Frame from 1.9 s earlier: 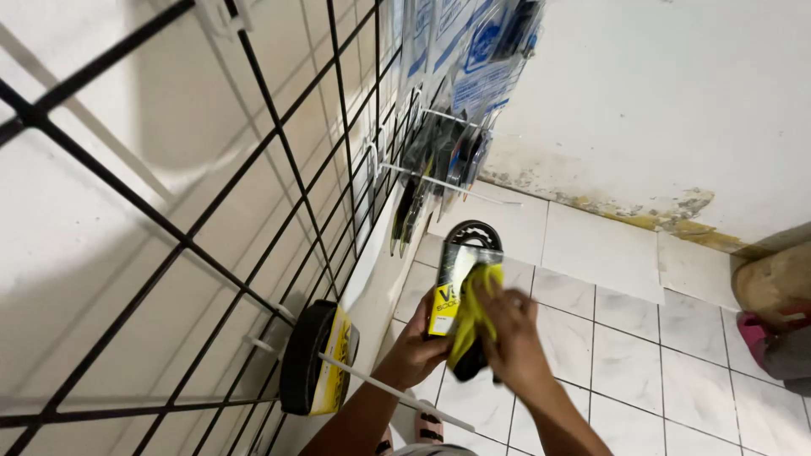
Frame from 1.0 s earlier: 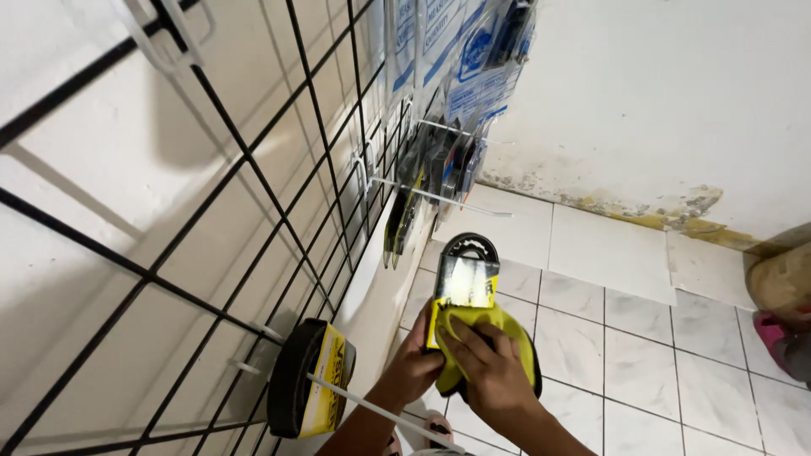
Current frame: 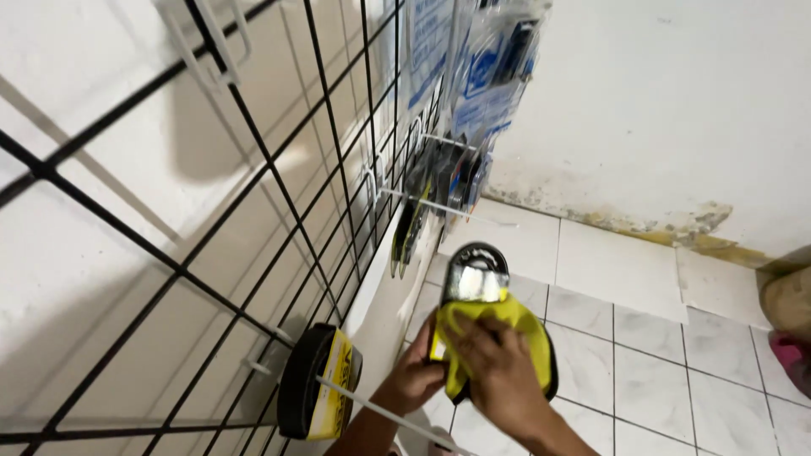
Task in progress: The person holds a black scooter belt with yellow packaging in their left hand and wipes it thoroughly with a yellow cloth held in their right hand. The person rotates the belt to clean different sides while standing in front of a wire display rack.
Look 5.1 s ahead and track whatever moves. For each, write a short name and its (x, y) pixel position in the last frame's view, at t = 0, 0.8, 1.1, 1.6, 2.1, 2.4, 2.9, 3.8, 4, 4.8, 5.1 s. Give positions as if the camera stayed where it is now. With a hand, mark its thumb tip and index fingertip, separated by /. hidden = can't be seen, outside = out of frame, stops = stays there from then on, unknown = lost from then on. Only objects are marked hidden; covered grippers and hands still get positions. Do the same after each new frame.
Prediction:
black scooter belt in yellow sleeve: (469, 312) (474, 319) (471, 322) (463, 317) (470, 317) (468, 312) (468, 316) (477, 328) (460, 313) (468, 322) (456, 312)
yellow cloth with dark backing: (498, 342) (491, 353) (497, 355) (485, 359) (487, 361) (497, 344) (489, 355) (499, 325) (481, 370) (493, 327) (470, 369)
left hand: (443, 379)/(456, 306) (452, 386)/(458, 313) (445, 391)/(455, 317) (440, 389)/(440, 315) (449, 385)/(447, 315) (451, 379)/(449, 308) (446, 385)/(447, 311) (458, 392)/(459, 322) (446, 380)/(440, 310) (454, 391)/(452, 318) (443, 380)/(439, 306)
right hand: (467, 367)/(445, 322) (472, 364)/(448, 330) (458, 361)/(441, 328) (446, 378)/(425, 350) (463, 384)/(430, 356) (463, 352)/(436, 330) (457, 369)/(435, 341) (496, 334)/(470, 293) (462, 390)/(435, 357) (508, 331)/(497, 288) (481, 388)/(464, 345)

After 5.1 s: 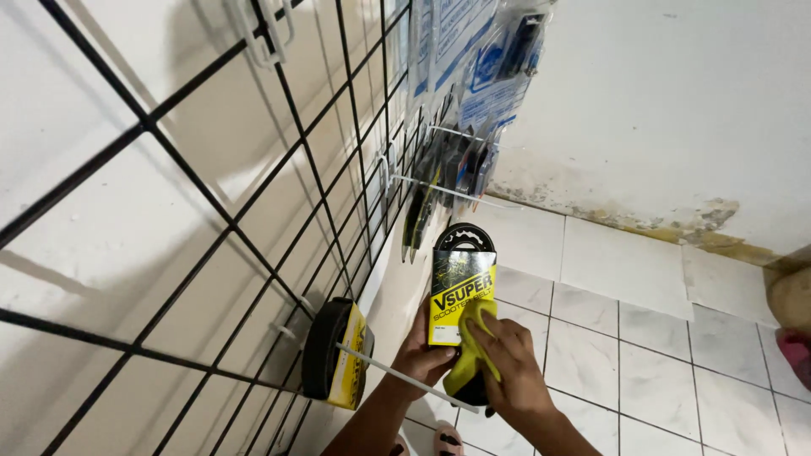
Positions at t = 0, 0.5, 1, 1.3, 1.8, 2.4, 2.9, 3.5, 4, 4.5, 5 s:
black scooter belt in yellow sleeve: (461, 295) (467, 298) (471, 307) (468, 304) (467, 300) (488, 297) (488, 302) (494, 309) (501, 301) (498, 304) (483, 303)
yellow cloth with dark backing: (475, 350) (484, 329) (499, 314) (489, 343) (490, 335) (501, 335) (510, 325) (519, 323) (525, 319) (522, 320) (485, 360)
left hand: (449, 361)/(444, 290) (459, 363)/(445, 286) (459, 375)/(448, 295) (456, 375)/(443, 291) (453, 369)/(440, 288) (459, 348)/(451, 294) (470, 341)/(452, 290) (481, 372)/(448, 296) (458, 433)/(455, 433) (439, 334)/(443, 318) (469, 310)/(463, 271)
right hand: (485, 369)/(469, 327) (493, 343)/(487, 301) (505, 315)/(508, 275) (490, 351)/(498, 309) (489, 338)/(504, 290) (508, 328)/(514, 294) (516, 315)/(525, 276) (524, 311)/(534, 271) (533, 302)/(541, 268) (528, 307)/(540, 271) (486, 361)/(496, 318)

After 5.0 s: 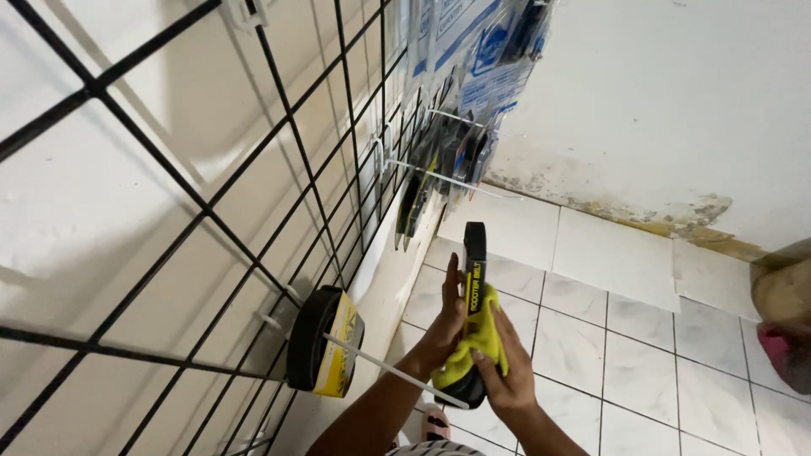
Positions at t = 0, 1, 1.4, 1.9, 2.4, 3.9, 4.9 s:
black scooter belt in yellow sleeve: (474, 294) (471, 295) (469, 304) (454, 284) (455, 301) (460, 309) (456, 296)
yellow cloth with dark backing: (474, 352) (487, 340) (480, 312) (467, 343) (471, 322) (478, 335) (466, 346)
left hand: (460, 301)/(455, 261) (433, 293)/(456, 306) (434, 297)/(464, 307) (411, 295)/(450, 306) (416, 301)/(455, 314) (419, 305)/(460, 308) (411, 294)/(453, 301)
right hand: (475, 353)/(486, 310) (447, 352)/(445, 306) (470, 312)/(471, 265) (435, 366)/(431, 322) (459, 335)/(458, 286) (481, 340)/(485, 298) (469, 359)/(464, 316)

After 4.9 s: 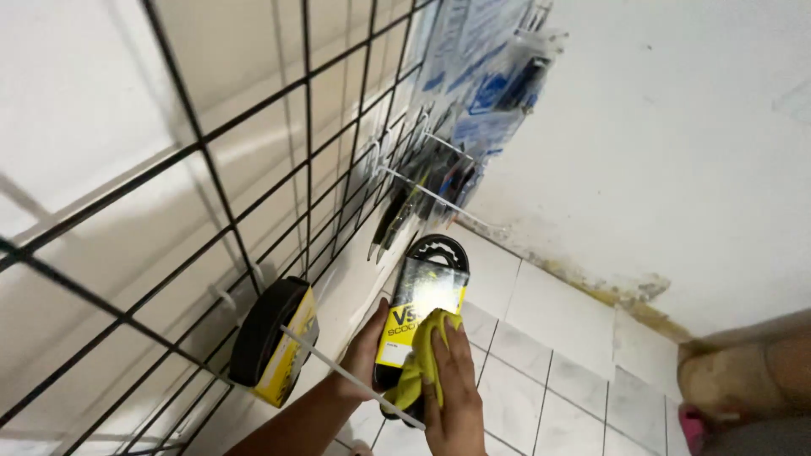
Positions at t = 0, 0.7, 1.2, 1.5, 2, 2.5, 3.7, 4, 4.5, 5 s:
black scooter belt in yellow sleeve: (422, 314) (439, 312) (416, 314) (409, 317) (415, 330) (425, 339) (419, 342) (422, 352) (416, 334) (422, 363)
yellow cloth with dark backing: (426, 362) (436, 372) (425, 375) (426, 374) (436, 386) (466, 369) (416, 382) (427, 358) (424, 374) (449, 345)
left hand: (379, 304)/(418, 319) (398, 297)/(429, 321) (376, 308)/(409, 319) (369, 313)/(409, 318) (373, 326)/(413, 334) (385, 334)/(426, 346) (389, 345)/(422, 320) (401, 345)/(431, 331) (373, 334)/(421, 326) (396, 379)/(432, 372)
right hand: (426, 376)/(430, 332) (439, 378)/(449, 335) (408, 401)/(410, 362) (398, 410)/(387, 374) (412, 416)/(404, 377) (411, 404)/(409, 366) (403, 398)/(398, 368) (420, 349)/(417, 318) (388, 423)/(381, 389) (418, 363)/(422, 322)

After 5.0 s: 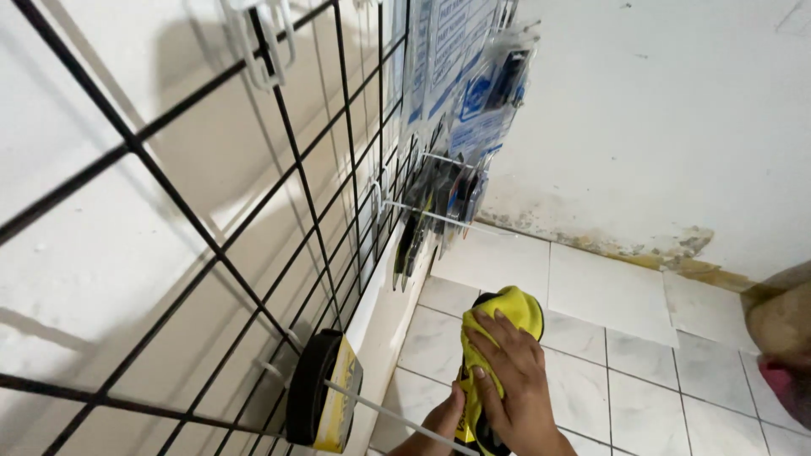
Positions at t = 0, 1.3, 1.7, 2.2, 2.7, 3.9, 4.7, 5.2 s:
black scooter belt in yellow sleeve: (479, 367) (476, 339) (459, 339) (476, 352) (491, 353) (508, 310) (496, 314) (496, 338)
yellow cloth with dark backing: (501, 348) (489, 382) (478, 359) (504, 362) (516, 385) (521, 382) (546, 390) (516, 337)
left hand: (458, 389)/(491, 373) (432, 347)/(466, 352) (426, 346)/(460, 341) (447, 362)/(481, 357) (454, 375)/(476, 351) (490, 323)/(487, 291) (484, 319)/(490, 285) (470, 334)/(501, 339)
right hand: (475, 373)/(468, 332) (480, 404)/(469, 368) (471, 375)/(468, 333) (503, 349)/(510, 307) (508, 387)/(533, 340) (513, 391)/(530, 360) (544, 405)/(554, 360) (489, 341)/(499, 293)

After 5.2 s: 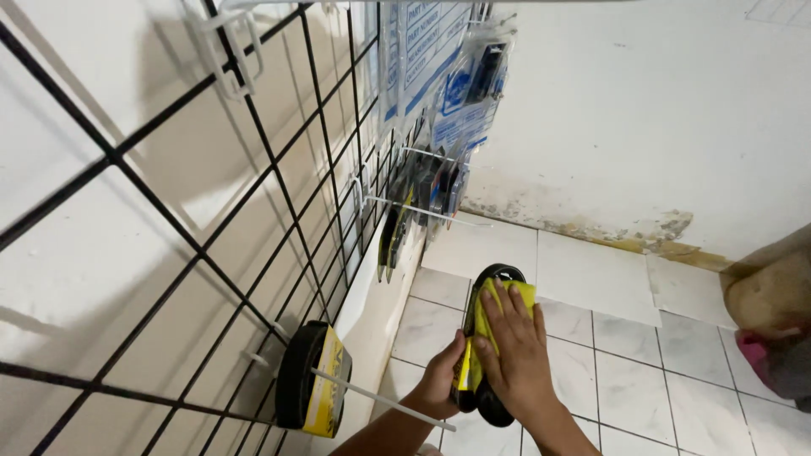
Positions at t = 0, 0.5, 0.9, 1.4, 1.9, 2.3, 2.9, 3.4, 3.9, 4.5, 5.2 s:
black scooter belt in yellow sleeve: (484, 338) (472, 318) (470, 334) (474, 340) (467, 323) (479, 329) (483, 338) (469, 320) (490, 341) (482, 334) (471, 327)
yellow cloth with dark backing: (502, 336) (468, 356) (487, 352) (498, 344) (495, 354) (490, 373) (495, 351) (475, 367) (495, 364) (491, 372) (484, 366)
left hand: (459, 334)/(490, 338) (431, 317)/(464, 332) (434, 327)/(472, 332) (442, 332)/(483, 334) (431, 319)/(471, 323) (442, 331)/(475, 333) (448, 337)/(478, 342) (427, 321)/(463, 325) (453, 339)/(481, 339) (442, 331)/(483, 339) (430, 332)/(464, 326)
right hand: (476, 340)/(485, 293) (446, 386)/(442, 346) (456, 377)/(455, 334) (493, 342)/(498, 299) (468, 403)/(453, 370) (477, 398)/(466, 358) (484, 365)/(474, 318) (460, 414)/(449, 374) (469, 374)/(466, 330) (468, 425)/(455, 385) (484, 364)/(509, 320)

